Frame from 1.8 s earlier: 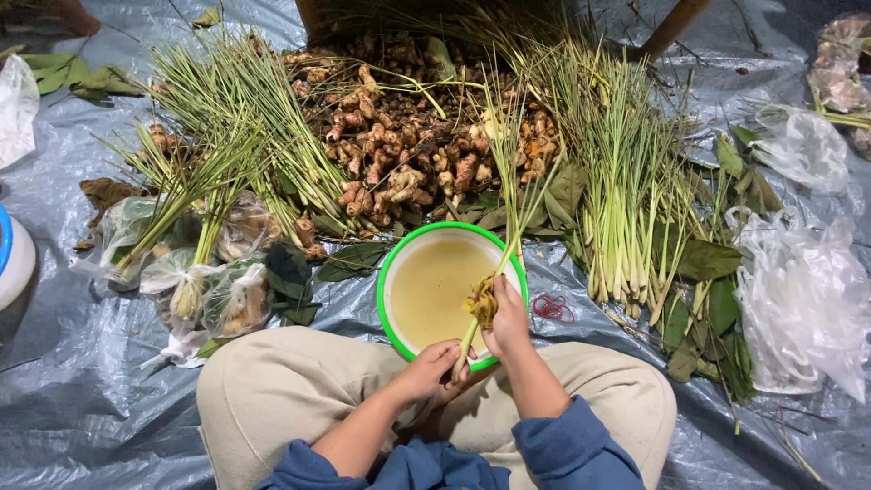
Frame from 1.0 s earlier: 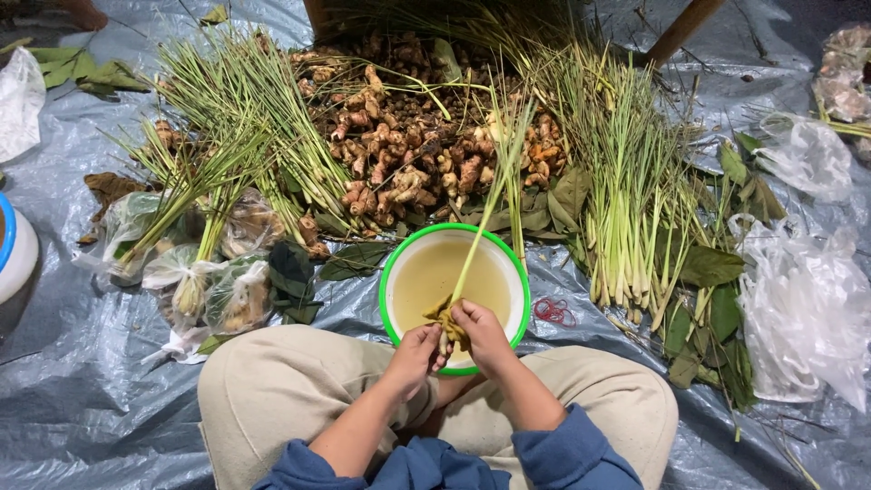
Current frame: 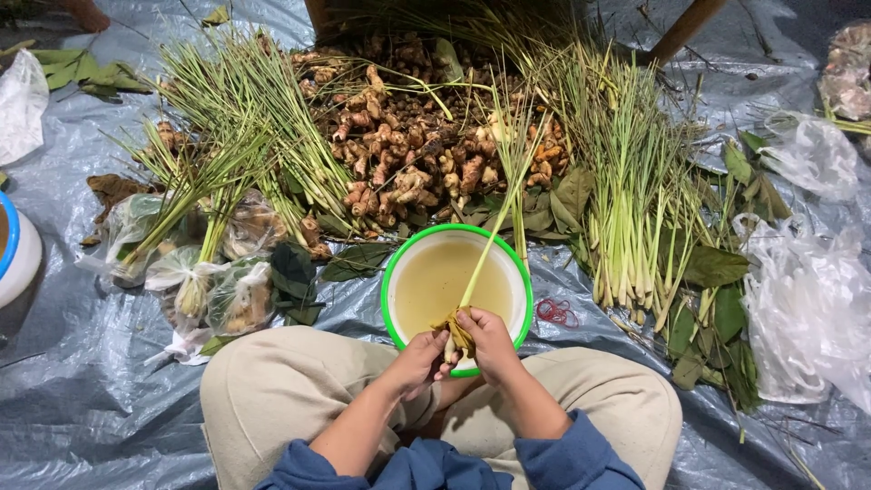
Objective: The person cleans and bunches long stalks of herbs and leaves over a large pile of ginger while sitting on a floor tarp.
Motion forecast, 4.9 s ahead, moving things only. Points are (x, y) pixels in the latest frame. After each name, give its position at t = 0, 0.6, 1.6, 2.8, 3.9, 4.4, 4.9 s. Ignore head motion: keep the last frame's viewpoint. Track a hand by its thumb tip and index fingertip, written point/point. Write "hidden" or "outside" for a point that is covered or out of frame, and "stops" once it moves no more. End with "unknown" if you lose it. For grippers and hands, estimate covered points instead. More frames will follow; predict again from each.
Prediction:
lemongrass stalk: (483, 256) (489, 257) (500, 261) (500, 274) (510, 294) (497, 278) (482, 272)
yellow-brown wiping rag: (457, 329) (462, 324) (473, 317) (483, 309) (508, 296) (480, 304) (458, 318)
left hand: (450, 327)/(452, 347) (454, 328)/(456, 353) (458, 338)/(464, 359) (463, 359)/(466, 383) (468, 377)/(472, 396) (459, 349)/(453, 374) (446, 333)/(448, 363)
right hand: (451, 312)/(450, 327) (458, 306)/(456, 321) (477, 295)/(471, 305) (489, 291)/(476, 295) (519, 274)/(508, 280) (487, 286)/(477, 293) (462, 303)/(455, 310)

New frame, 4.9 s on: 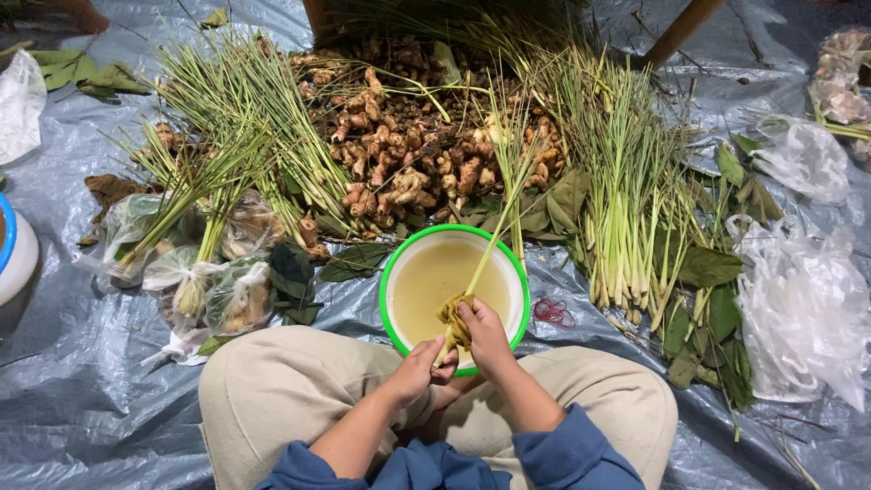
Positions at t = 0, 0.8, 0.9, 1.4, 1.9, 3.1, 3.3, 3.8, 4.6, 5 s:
lemongrass stalk: (479, 272) (467, 270) (469, 273) (476, 271) (487, 274) (501, 280) (504, 281) (497, 282) (455, 281) (466, 282)
yellow-brown wiping rag: (456, 318) (445, 337) (448, 336) (454, 333) (465, 322) (490, 304) (494, 303) (487, 304) (448, 330) (457, 330)
left hand: (444, 334)/(446, 363) (438, 334)/(439, 356) (441, 333)/(439, 361) (446, 330)/(444, 360) (451, 332)/(449, 367) (458, 349)/(459, 380) (460, 352)/(455, 384) (459, 357)/(463, 372) (437, 332)/(442, 354) (444, 331)/(440, 355)
right hand: (460, 303)/(453, 311) (441, 328)/(443, 337) (444, 325)/(444, 335) (454, 314)/(453, 330) (467, 304)/(467, 319) (493, 286)/(487, 300) (497, 283)/(489, 295) (489, 285)/(482, 298) (439, 323)/(440, 329) (449, 315)/(453, 324)

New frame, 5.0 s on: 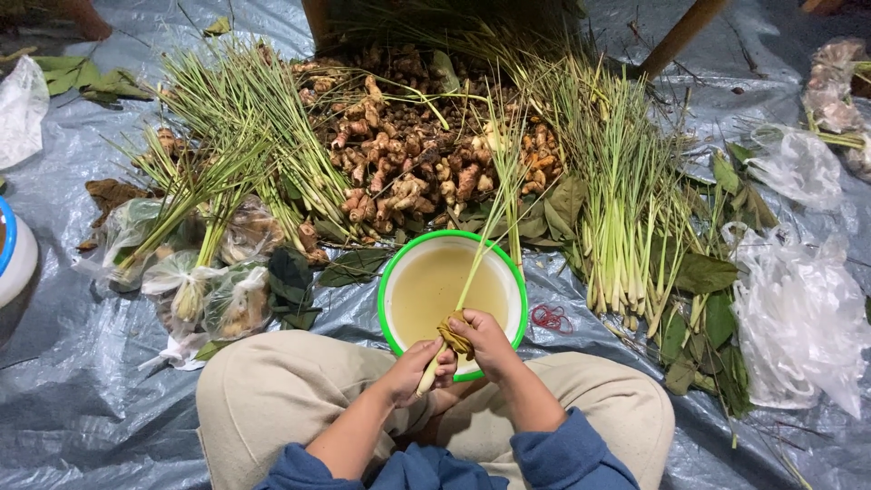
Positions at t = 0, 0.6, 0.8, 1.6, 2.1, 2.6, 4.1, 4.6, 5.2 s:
lemongrass stalk: (465, 287) (480, 305) (480, 308) (486, 323) (488, 324) (447, 357) (456, 352) (458, 359) (462, 365)
yellow-brown wiping rag: (456, 335) (480, 320) (484, 316) (500, 308) (503, 303) (461, 329) (488, 312) (505, 304) (527, 298)
left hand: (444, 336)/(439, 360) (452, 353)/(444, 379) (456, 360)/(446, 383) (459, 377)/(448, 400) (463, 380)/(448, 402) (450, 345)/(459, 361) (458, 364)/(457, 369) (458, 373)/(455, 379) (462, 381)/(442, 390)
right hand: (449, 320)/(452, 329) (477, 300)/(475, 309) (481, 298)/(477, 302) (499, 288)/(494, 293) (506, 286)/(500, 293) (455, 311)/(462, 325) (490, 291)/(485, 296) (508, 284)/(501, 285) (533, 277)/(526, 276)

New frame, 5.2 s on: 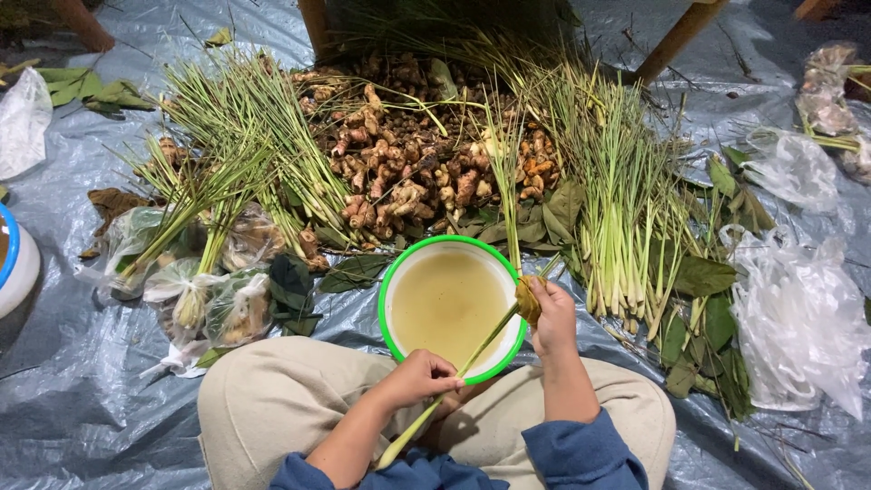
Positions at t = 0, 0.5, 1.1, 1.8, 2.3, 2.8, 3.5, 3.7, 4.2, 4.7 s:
lemongrass stalk: (463, 369) (467, 375) (470, 380) (383, 331) (413, 353) (436, 356) (452, 348) (442, 337) (450, 336) (457, 338)
yellow-brown wiping rag: (527, 301) (549, 294) (567, 287) (556, 287) (456, 328) (459, 330) (474, 322) (449, 338) (453, 342) (467, 331)
left hand: (463, 385)/(443, 394) (467, 393)/(460, 404) (464, 398)/(457, 411) (420, 320)/(418, 317) (433, 334)/(432, 330) (440, 352)/(449, 347) (450, 349)/(442, 374) (438, 338)/(436, 365) (446, 342)/(441, 369) (458, 353)/(450, 380)
right hand: (532, 280)/(525, 279) (557, 273)/(547, 273) (583, 271)/(572, 265) (585, 273)/(565, 271) (468, 306)/(447, 313) (466, 307)/(446, 309) (479, 300)/(467, 308) (443, 326)/(445, 338) (448, 327)/(458, 343) (465, 312)/(474, 332)

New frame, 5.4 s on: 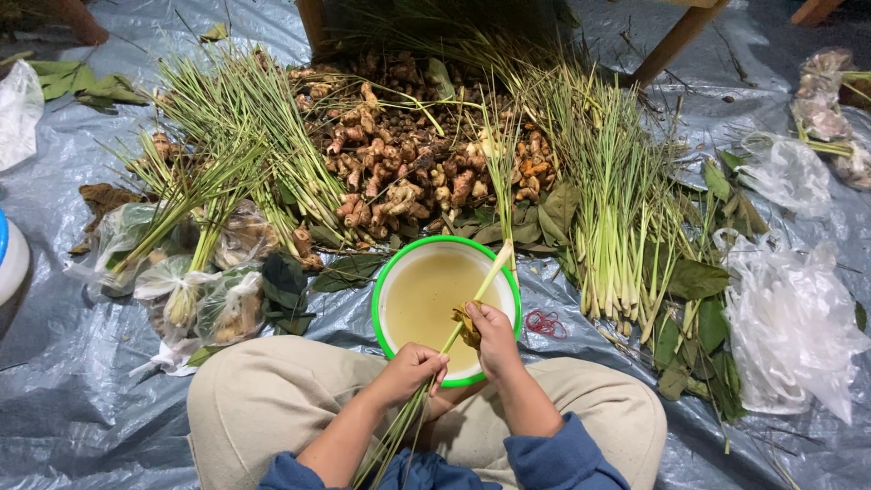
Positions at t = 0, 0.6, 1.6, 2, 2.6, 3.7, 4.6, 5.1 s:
lemongrass stalk: (449, 342) (451, 345) (455, 347) (456, 347) (458, 349) (461, 356) (464, 360) (466, 362)
yellow-brown wiping rag: (468, 324) (476, 318) (486, 313) (490, 310) (497, 308) (509, 303) (519, 300) (526, 297)
left hand: (451, 357)/(442, 384) (453, 360)/(441, 386) (456, 364)/(444, 390) (457, 366)/(444, 390) (456, 369)/(442, 391) (459, 376)/(440, 395) (464, 379)/(444, 407) (464, 380)/(444, 409)
right hand: (467, 304)/(462, 313) (475, 300)/(466, 305) (489, 293)/(481, 298) (493, 291)/(484, 293) (502, 287)/(490, 290) (517, 281)/(504, 283) (530, 275)/(515, 280) (539, 273)/(520, 279)

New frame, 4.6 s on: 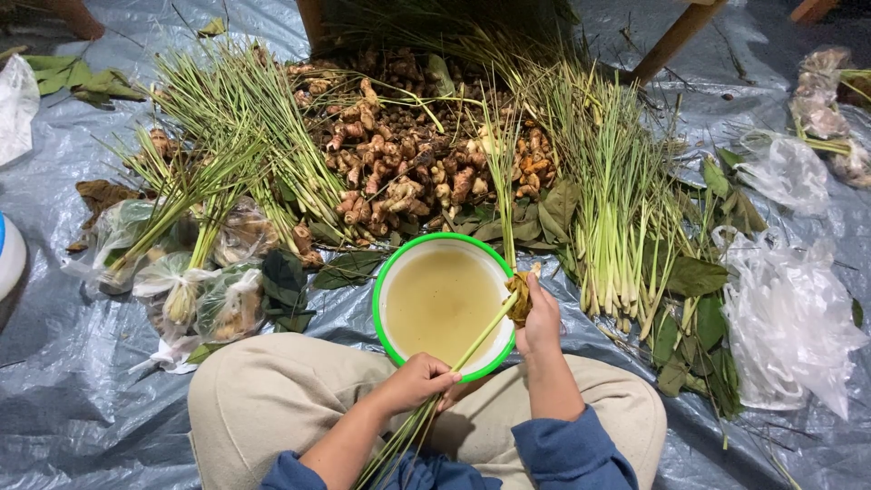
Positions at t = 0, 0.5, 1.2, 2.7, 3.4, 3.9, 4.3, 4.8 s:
lemongrass stalk: (464, 358) (466, 360) (457, 349) (446, 336) (456, 339) (461, 347) stops
yellow-brown wiping rag: (519, 298) (525, 295) (490, 304) (447, 339) (464, 323) (477, 314) (485, 311) (493, 305)
left hand: (464, 377)/(444, 406) (464, 379)/(444, 407) (457, 365)/(438, 389) (442, 353)/(423, 370) (452, 359)/(424, 373) (456, 367)/(426, 381) (459, 370)/(428, 382) (461, 373)/(429, 387)
right hand: (530, 274)/(515, 279) (538, 271)/(520, 277) (504, 286)/(484, 286) (447, 322)/(449, 339) (467, 306)/(471, 326) (484, 294)/(479, 311) (492, 289)/(489, 311) (502, 284)/(489, 296)

